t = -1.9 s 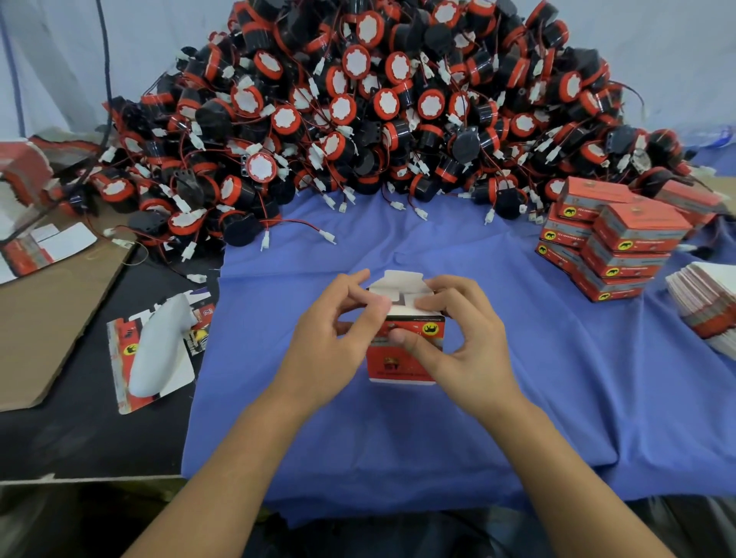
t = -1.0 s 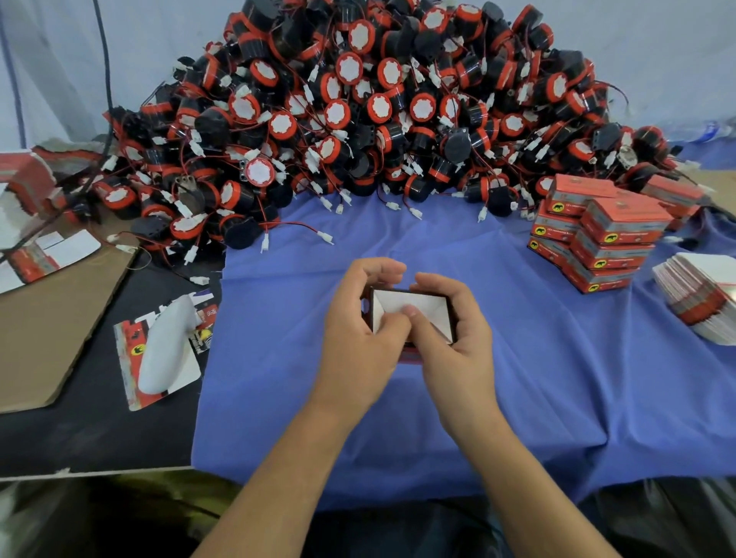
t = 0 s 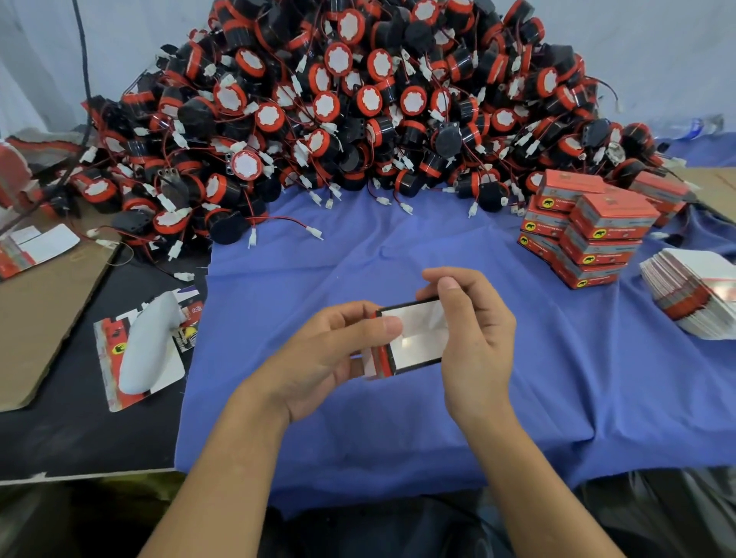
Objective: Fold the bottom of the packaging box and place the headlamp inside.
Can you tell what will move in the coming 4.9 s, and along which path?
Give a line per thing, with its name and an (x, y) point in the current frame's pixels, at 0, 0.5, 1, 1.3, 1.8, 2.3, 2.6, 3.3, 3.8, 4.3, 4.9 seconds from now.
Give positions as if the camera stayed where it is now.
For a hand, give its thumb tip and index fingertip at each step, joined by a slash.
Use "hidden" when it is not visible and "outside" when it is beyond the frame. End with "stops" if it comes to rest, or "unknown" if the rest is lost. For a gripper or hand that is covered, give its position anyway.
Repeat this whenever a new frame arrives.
red packaging box: (408, 338) (399, 362) (406, 322) (399, 336) (399, 336) (399, 336) (399, 336) (399, 336) (399, 336) (399, 336) (395, 331)
red and black headlamp: (408, 182) (408, 182) (408, 182) (408, 182) (408, 182) (408, 179) (414, 182) (469, 205) (435, 260) (422, 296) (403, 309)
left hand: (400, 329)/(399, 328) (407, 363)/(416, 292) (361, 349)/(393, 267) (330, 318)/(331, 277) (399, 215)/(395, 193) (403, 195)/(397, 166) (401, 204)/(408, 173) (394, 188)/(385, 154) (323, 178)/(329, 163) (414, 279)/(409, 273) (400, 281)/(397, 289)
right hand: (446, 281)/(422, 279) (422, 302)/(397, 298) (420, 356)/(424, 307) (447, 363)/(434, 292) (420, 220)/(431, 203) (412, 200)/(410, 177) (412, 206)/(410, 182) (458, 227)/(457, 203) (439, 278)/(435, 262) (415, 321)/(413, 291) (406, 332)/(395, 289)

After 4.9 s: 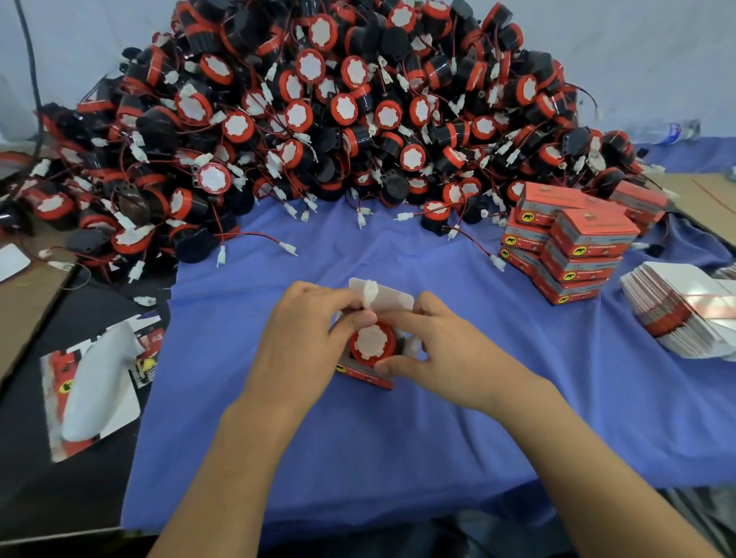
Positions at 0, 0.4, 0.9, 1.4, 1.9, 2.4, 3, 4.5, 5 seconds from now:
red packaging box: (370, 357) (371, 351) (377, 353) (380, 352) (385, 348) (383, 350) (385, 346) (376, 350) (376, 351)
left hand: (370, 310)/(368, 318) (363, 311)/(365, 325) (375, 324)/(370, 335) (387, 338)/(374, 335) (360, 350)/(376, 320) (374, 335)/(372, 341) (382, 338)/(379, 335) (358, 343)/(359, 330) (354, 339)/(350, 332)
right hand: (378, 363)/(368, 315) (380, 349)/(372, 323) (373, 324)/(383, 347) (407, 332)/(405, 328) (405, 332)/(393, 327) (396, 327)/(387, 323) (405, 324)/(397, 326) (399, 339)/(386, 333) (396, 341)/(396, 322)

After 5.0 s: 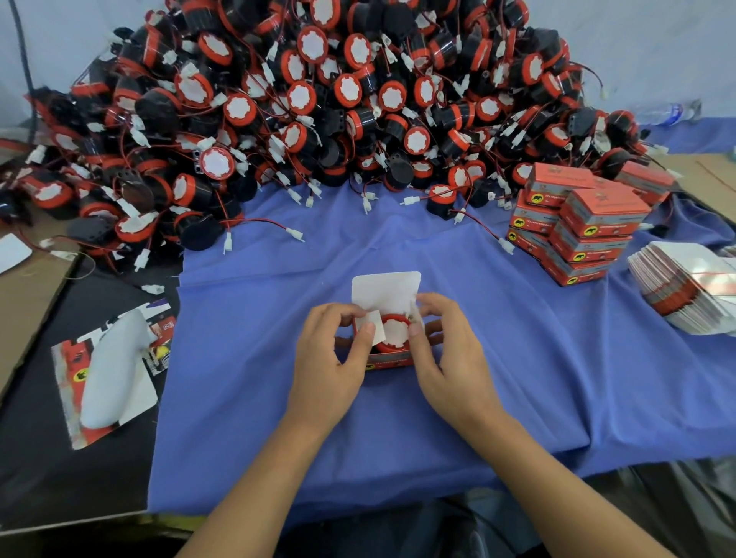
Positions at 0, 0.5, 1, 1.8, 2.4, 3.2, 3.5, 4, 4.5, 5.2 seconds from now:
left hand: (369, 322)/(365, 315) (368, 327)/(370, 314) (376, 335)/(394, 318) (378, 334)/(385, 314) (368, 326)/(377, 323) (350, 342)/(371, 334) (375, 357)/(379, 334) (373, 341)/(386, 325) (362, 358)/(372, 322) (368, 357)/(372, 340)
right hand: (412, 323)/(412, 304) (420, 331)/(411, 314) (418, 330)/(402, 318) (414, 329)/(427, 301) (413, 328)/(410, 328) (420, 349)/(402, 328) (410, 348)/(401, 319) (409, 339)/(399, 316) (411, 339)/(402, 315) (418, 341)/(409, 324)

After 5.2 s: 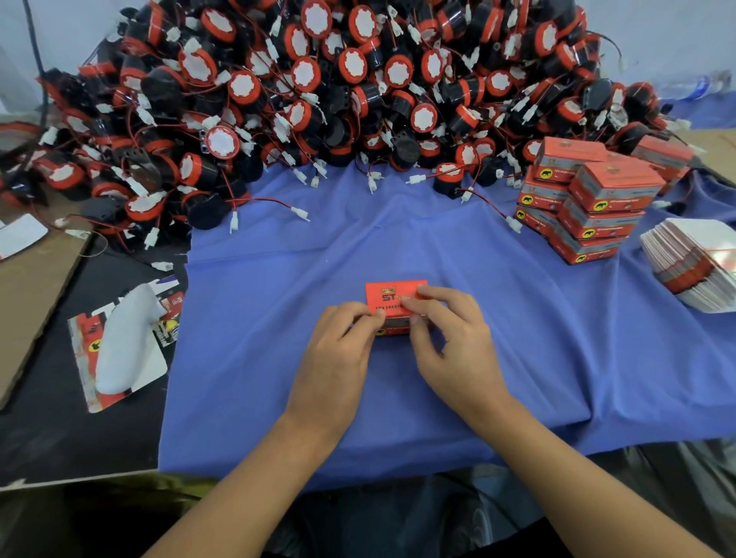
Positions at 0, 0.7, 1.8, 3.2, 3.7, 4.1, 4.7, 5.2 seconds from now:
red packaging box: (394, 306) (396, 302) (546, 240) stops
red packaging box: hidden hidden hidden outside (512, 267) (354, 275) (359, 281) (365, 285)
left hand: (370, 331)/(374, 314) (371, 327)/(389, 307) (525, 259)/(527, 216) (705, 276)/(719, 250) (439, 278)/(467, 253) (296, 294)/(306, 271) (303, 308)/(306, 278) (333, 307)/(334, 287)
right hand: (419, 316)/(411, 299) (411, 317)/(413, 293) (557, 276)/(575, 246) outside (595, 282)/(586, 260) (408, 299)/(398, 269) (380, 315)/(396, 265) (389, 324)/(398, 258)

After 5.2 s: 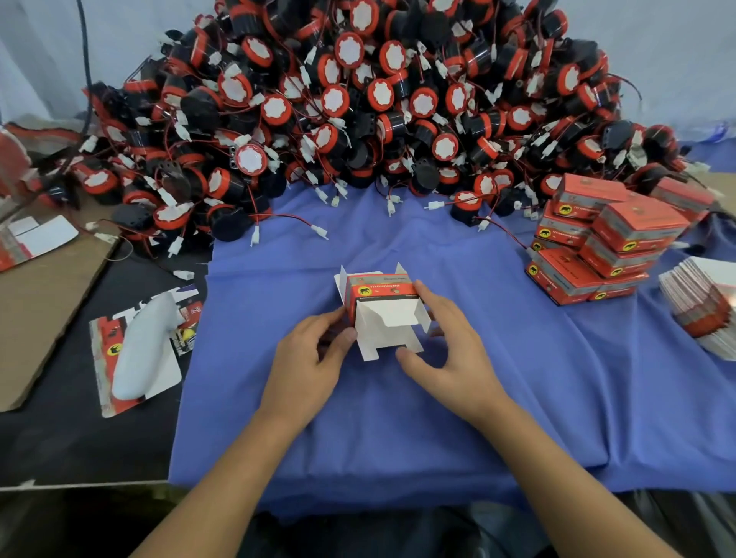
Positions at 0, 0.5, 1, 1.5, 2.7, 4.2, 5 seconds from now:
red packaging box: (382, 308) (392, 311) (406, 329) (414, 336) (424, 344) (424, 362) (401, 305)
left hand: (349, 328)/(351, 308) (352, 326)/(364, 324) (387, 301)/(361, 281) (395, 320)/(387, 275) (407, 323)/(423, 320) (426, 350)/(431, 321) (410, 349)/(378, 296)
right hand: (403, 349)/(417, 284) (405, 338)/(427, 285) (433, 303)/(427, 286) (442, 327)/(437, 302) (462, 320)/(437, 313) (471, 317)/(428, 328) (437, 318)/(430, 278)

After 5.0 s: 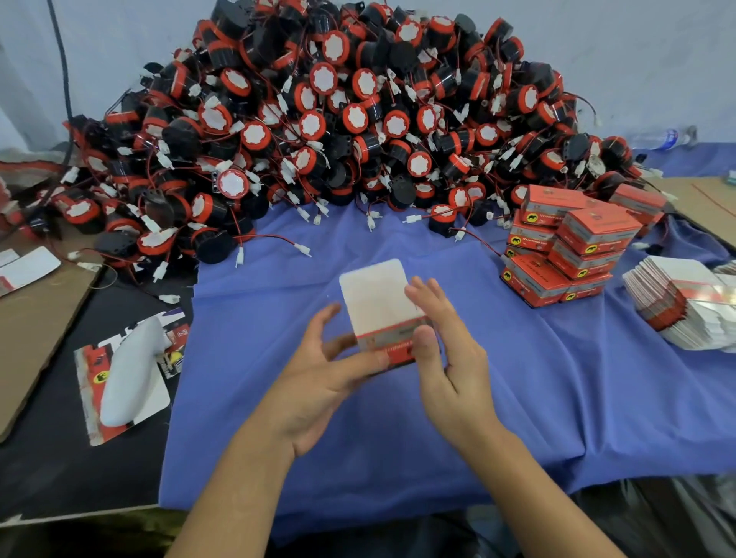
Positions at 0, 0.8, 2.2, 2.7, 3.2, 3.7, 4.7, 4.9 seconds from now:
red packaging box: (385, 316) (396, 349) stops
red and black headlamp: (443, 219) (443, 219) (417, 203) (410, 267) (401, 316) (395, 334) stops
left hand: (392, 357)/(360, 309) (332, 297)/(336, 283) (414, 221)/(414, 205) (395, 293)/(398, 257) (405, 339)/(393, 313) (398, 348)/(390, 318) (405, 331)/(382, 333) (399, 330)/(385, 335)
right hand: (414, 326)/(406, 289) (452, 305)/(440, 289) (429, 222)/(425, 202) (429, 289)/(426, 263) (432, 328)/(403, 301) (425, 340)/(397, 321) (423, 304)/(420, 289) (414, 311)/(410, 310)

